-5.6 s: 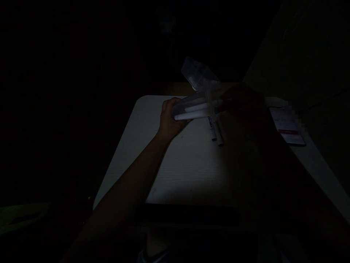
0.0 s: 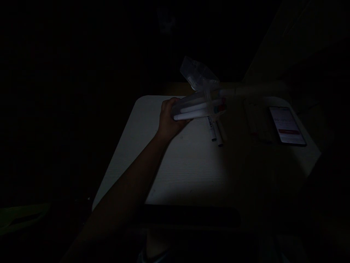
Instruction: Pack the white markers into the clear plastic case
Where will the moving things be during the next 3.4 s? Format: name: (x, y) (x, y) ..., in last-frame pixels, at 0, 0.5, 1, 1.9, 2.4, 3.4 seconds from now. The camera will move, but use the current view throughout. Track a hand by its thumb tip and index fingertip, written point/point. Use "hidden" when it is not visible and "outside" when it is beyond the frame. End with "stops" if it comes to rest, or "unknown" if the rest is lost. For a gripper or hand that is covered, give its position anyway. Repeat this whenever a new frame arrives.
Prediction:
white marker: hidden hidden (221, 101) (204, 106) (202, 107) (200, 109)

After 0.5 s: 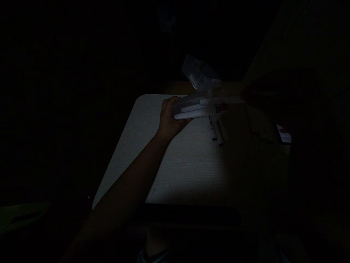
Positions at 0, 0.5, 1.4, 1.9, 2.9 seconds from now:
white marker: hidden (223, 100) (205, 105) (203, 106) (201, 108)

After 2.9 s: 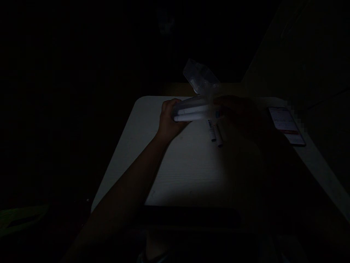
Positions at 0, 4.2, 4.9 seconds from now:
white marker: hidden (225, 102) (209, 108)
right hand: (222, 111)/(208, 103) (226, 101)/(222, 99) (215, 106)/(208, 104)

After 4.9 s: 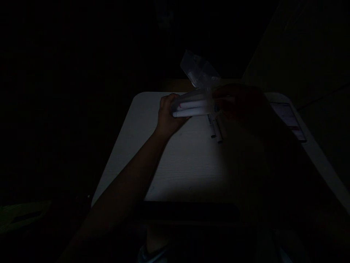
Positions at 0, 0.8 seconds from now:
white marker: (208, 102) (200, 104)

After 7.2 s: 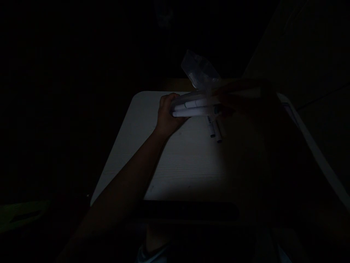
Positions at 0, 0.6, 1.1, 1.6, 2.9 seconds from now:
white marker: hidden (221, 99) (213, 102) (208, 103) (198, 105)

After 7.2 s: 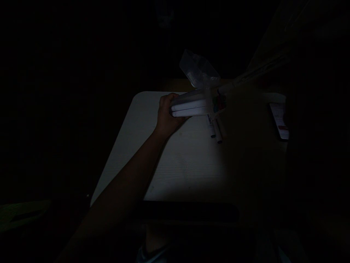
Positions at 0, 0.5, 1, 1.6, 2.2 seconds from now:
white marker: hidden hidden (221, 93) (214, 96) (205, 97)

